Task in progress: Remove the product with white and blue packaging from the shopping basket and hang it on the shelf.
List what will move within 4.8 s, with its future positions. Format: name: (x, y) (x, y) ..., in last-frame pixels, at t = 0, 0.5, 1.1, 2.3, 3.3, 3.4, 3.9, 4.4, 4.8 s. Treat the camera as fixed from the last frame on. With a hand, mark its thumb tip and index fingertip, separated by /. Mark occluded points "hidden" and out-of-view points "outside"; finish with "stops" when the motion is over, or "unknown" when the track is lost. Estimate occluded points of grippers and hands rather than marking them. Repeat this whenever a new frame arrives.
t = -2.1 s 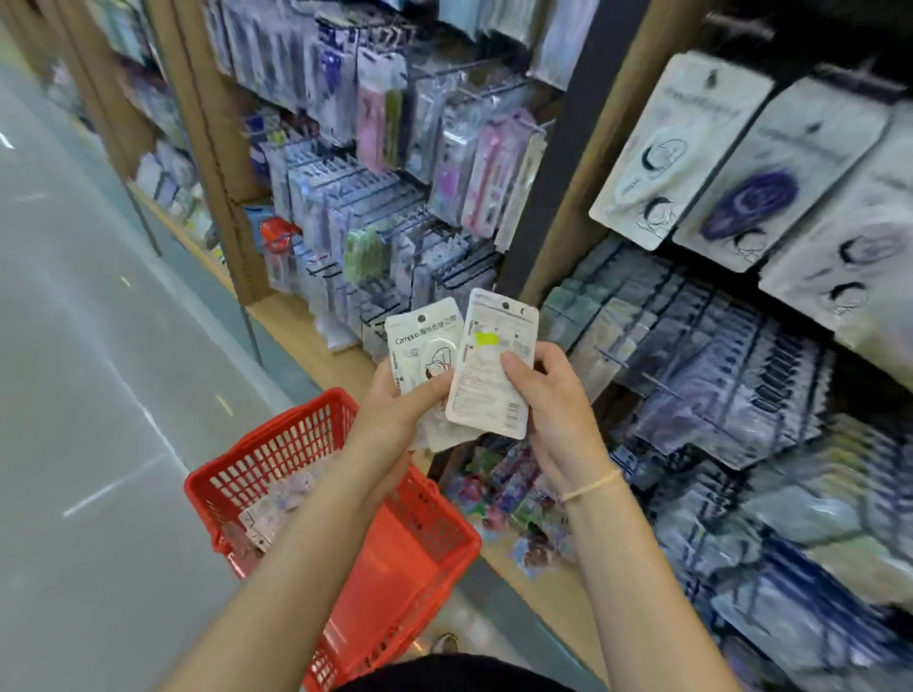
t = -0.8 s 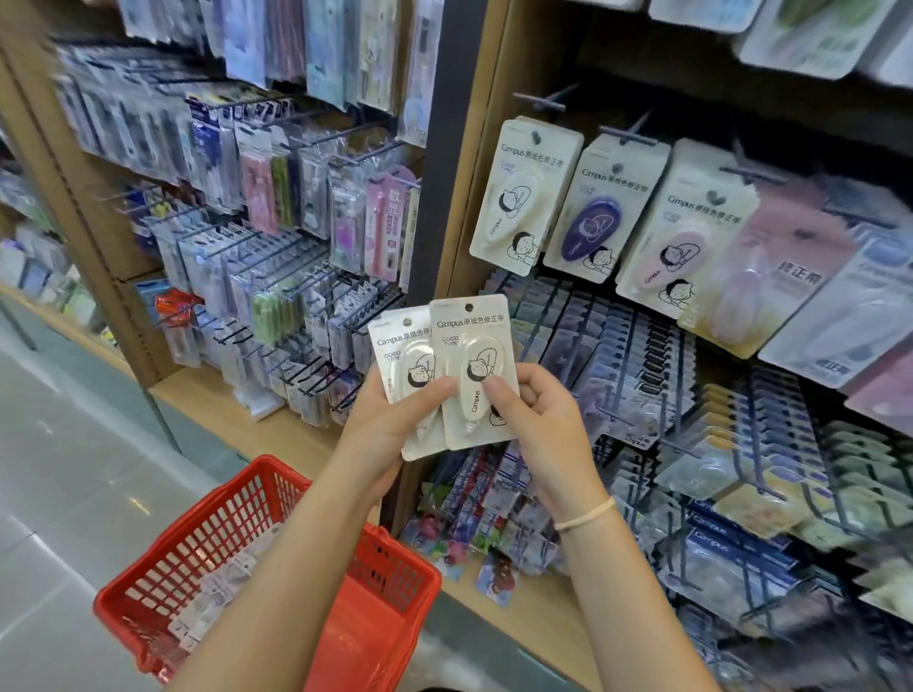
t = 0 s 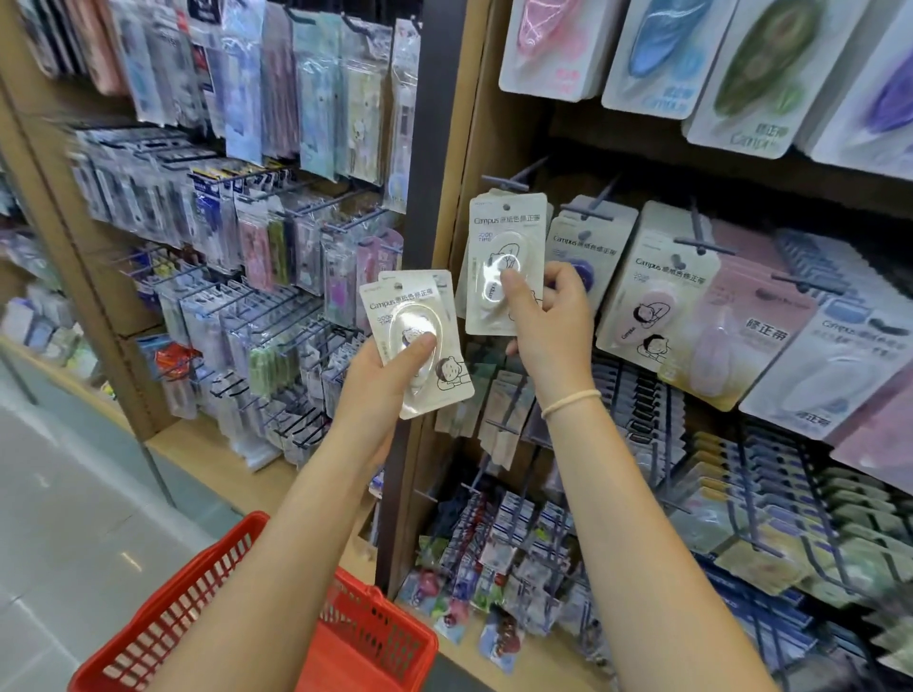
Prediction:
white correction tape pack: (418, 344) (408, 346) (418, 347) (474, 361) (500, 255) stops
white pack with dark blue correction tape: hidden hidden hidden (414, 344) (425, 347) (422, 351) (442, 368) (475, 327) (559, 310)
left hand: (427, 343)/(428, 327) (402, 341)/(399, 314) (415, 349)/(414, 321) (424, 355)/(409, 317) (416, 361)/(403, 323) (414, 362)/(388, 319) (449, 364)/(465, 355) (452, 339)/(473, 331) (543, 316)/(552, 300)
right hand: (506, 267)/(520, 272) (501, 271)/(519, 277) (500, 274)/(526, 241) (480, 363)/(485, 360) (494, 299)/(501, 331) (495, 335)/(491, 354) (475, 375)/(455, 346) (491, 352)/(493, 311) (563, 322)/(586, 277)

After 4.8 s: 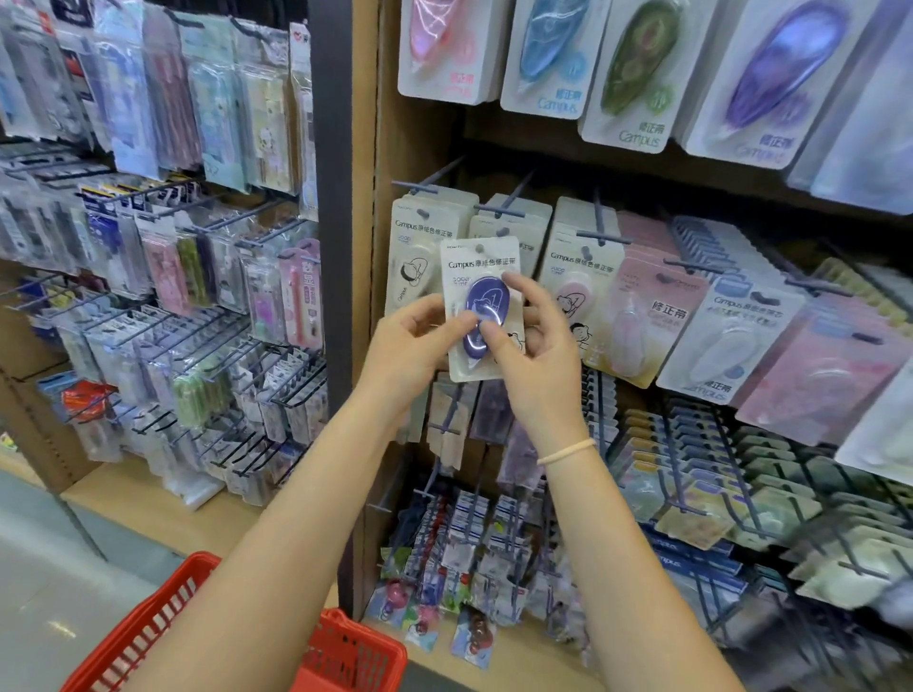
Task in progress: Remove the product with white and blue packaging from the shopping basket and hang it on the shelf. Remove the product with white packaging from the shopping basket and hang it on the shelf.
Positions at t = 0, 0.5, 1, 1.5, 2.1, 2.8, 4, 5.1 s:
white pack with dark blue correction tape: (484, 308) (487, 293) (491, 294) (497, 278) stops
white correction tape pack: hidden hidden hidden hidden (224, 632) (238, 669) outside outside
left hand: (468, 316)/(475, 299) (468, 297)/(473, 283) (470, 290)/(454, 253) (479, 300)/(469, 250) (307, 527)/(312, 517) outside outside outside
right hand: (486, 320)/(503, 275) (487, 306)/(509, 263) (487, 298)/(515, 261) (499, 301)/(523, 253) (361, 499)/(365, 492) outside/(256, 666) outside outside

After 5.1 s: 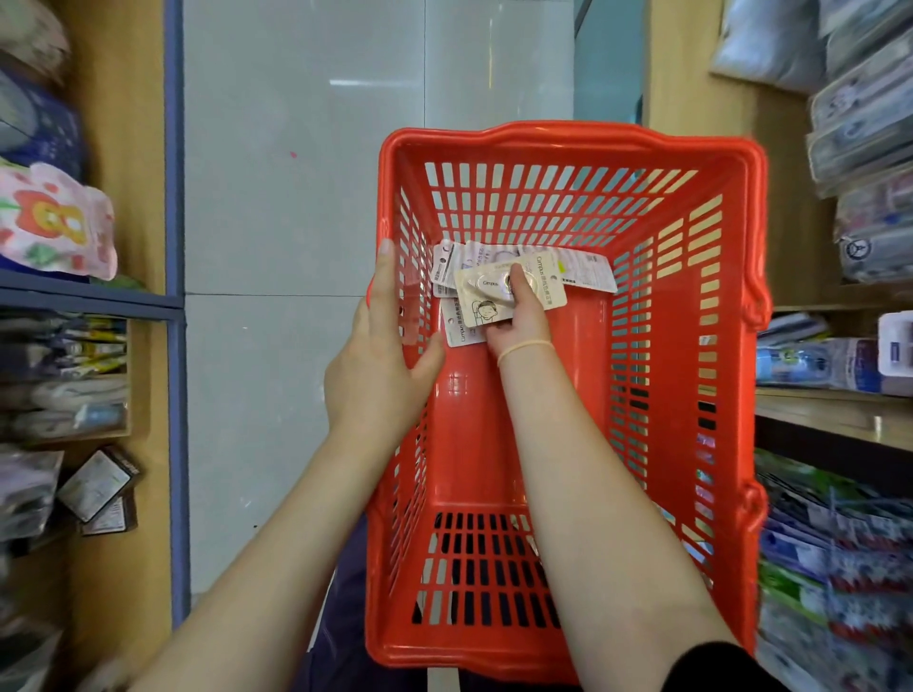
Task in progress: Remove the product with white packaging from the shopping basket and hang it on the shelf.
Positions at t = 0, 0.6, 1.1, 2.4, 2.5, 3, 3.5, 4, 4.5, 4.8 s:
white correction tape pack: (511, 288) (533, 385) (740, 635) hidden hidden hidden hidden hidden hidden hidden
white and light blue correction tape pack: (482, 257) (488, 373) hidden hidden hidden hidden hidden hidden hidden hidden
white correction tape pack: (576, 270) (566, 306) (597, 358) outside hidden hidden hidden hidden hidden hidden
left hand: (437, 329)/(378, 236) (462, 351)/(429, 270) (626, 477)/(631, 445) unknown
right hand: (502, 266)/(500, 268) (523, 379)/(520, 355) (719, 616)/(670, 523) unknown

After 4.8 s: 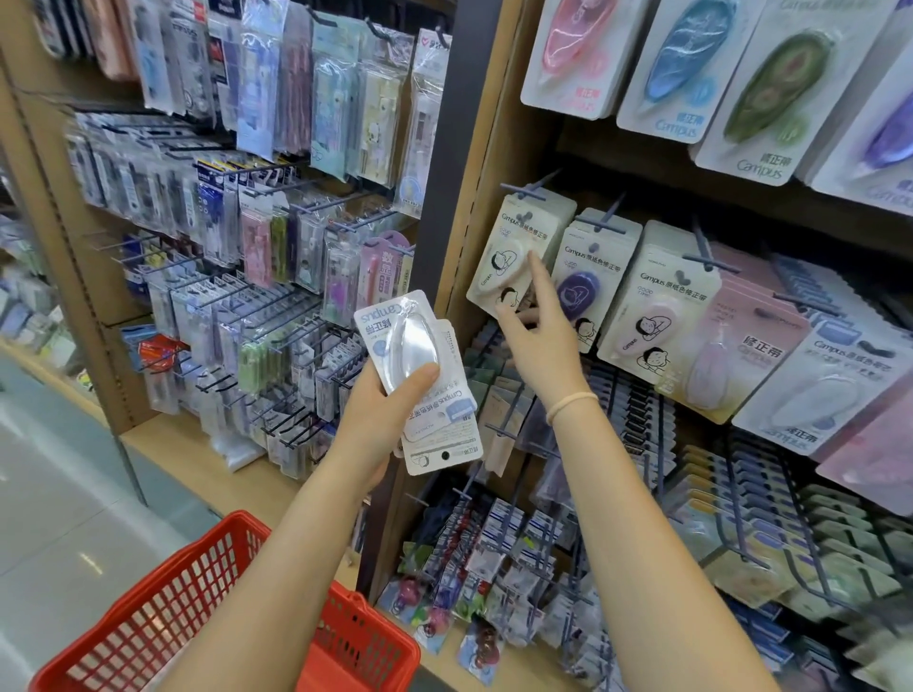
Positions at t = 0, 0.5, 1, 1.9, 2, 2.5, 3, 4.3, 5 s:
white and light blue correction tape pack: (411, 357) (456, 403) (542, 411) (790, 541) (849, 525) (875, 422) (833, 404) stops
white correction tape pack: (441, 442) (463, 494) (496, 473) (701, 459) (728, 465) (699, 470) (700, 471) (712, 520) (744, 609)
pink correction tape pack: hidden hidden (478, 391) (748, 408) (779, 409) (729, 407) (735, 409) (717, 592) (643, 508)
left hand: (430, 366)/(424, 345) (496, 431)/(486, 389) (517, 475)/(510, 416) (755, 467)/(723, 419) (784, 472)/(748, 422) (729, 469)/(686, 415) (729, 474)/(692, 418) (763, 529)/(708, 479) (813, 651)/(784, 582)
right hand: (500, 299)/(535, 248) (479, 391)/(489, 375) (545, 405)/(566, 398) (800, 527)/(790, 519) (876, 517)/(863, 515) (908, 414)/(905, 419) (856, 394)/(852, 426) (771, 534)/(757, 526) (753, 550)/(770, 534)

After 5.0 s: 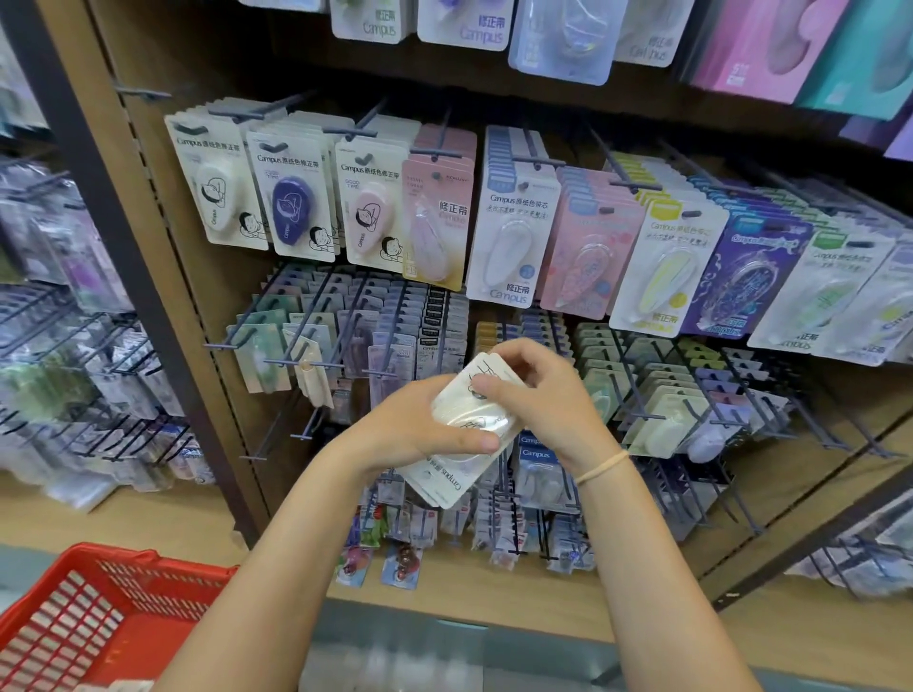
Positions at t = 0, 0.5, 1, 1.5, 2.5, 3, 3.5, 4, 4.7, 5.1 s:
white correction tape pack: (464, 428) (428, 363) (279, 284) (204, 192) (219, 188) stops
pink correction tape pack: (392, 381) (347, 351) (189, 322) (152, 320) (159, 327) (259, 279) (328, 280) (578, 298) (605, 274) (598, 265)
left hand: (502, 437)/(499, 397) (379, 360)/(368, 327) (190, 316)/(183, 290) (153, 312)/(144, 287) (149, 318)/(125, 283) (177, 276)/(245, 298) (324, 301)/(330, 292) (555, 320)/(549, 307) (585, 279)/(586, 288) (579, 297)/(576, 246)
right hand: (473, 381)/(482, 364) (469, 341)/(479, 332) (287, 278)/(296, 280) (208, 205)/(229, 195) (238, 253)/(267, 238) (279, 292)/(278, 289) (344, 281)/(338, 281) (569, 318)/(567, 302) (604, 273)/(627, 259) (597, 291)/(621, 237)

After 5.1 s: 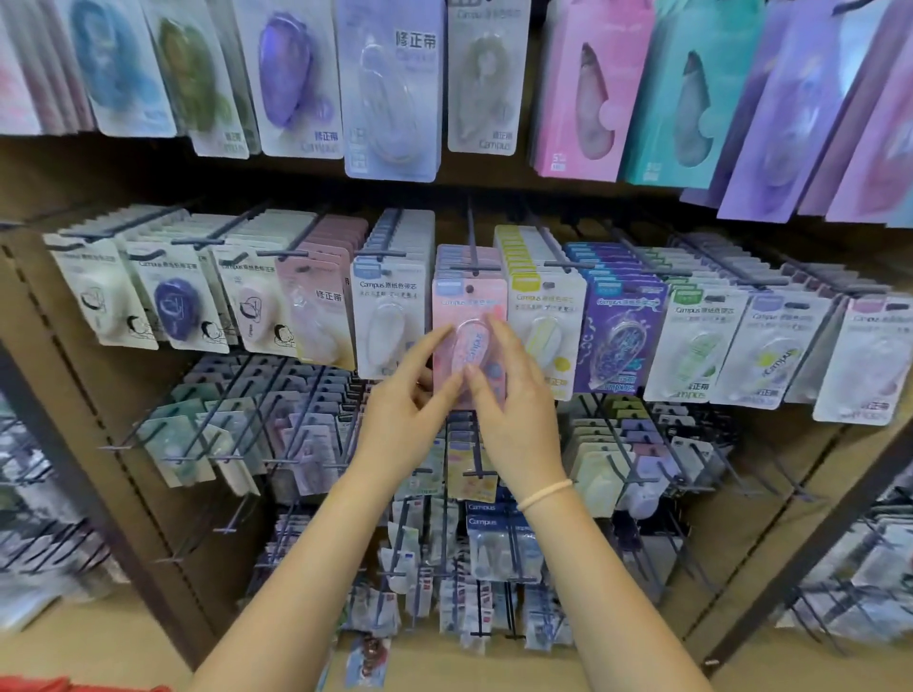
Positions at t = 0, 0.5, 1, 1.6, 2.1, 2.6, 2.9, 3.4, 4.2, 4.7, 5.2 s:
white correction tape pack: hidden hidden hidden outside outside outside outside (13, 624) (365, 479) (248, 391) (39, 306)
white correction tape pack: hidden hidden outside outside outside outside outside outside (292, 455) (132, 443) outside
left hand: (457, 370)/(447, 322) (447, 371)/(441, 325) outside outside outside outside outside outside (328, 446)/(338, 433) (137, 420)/(141, 408) outside
right hand: (470, 364)/(486, 310) (476, 369)/(498, 323) (78, 665)/(110, 619) outside outside outside outside (74, 565)/(61, 568) (364, 478)/(373, 472) (255, 388)/(259, 383) (56, 301)/(58, 294)

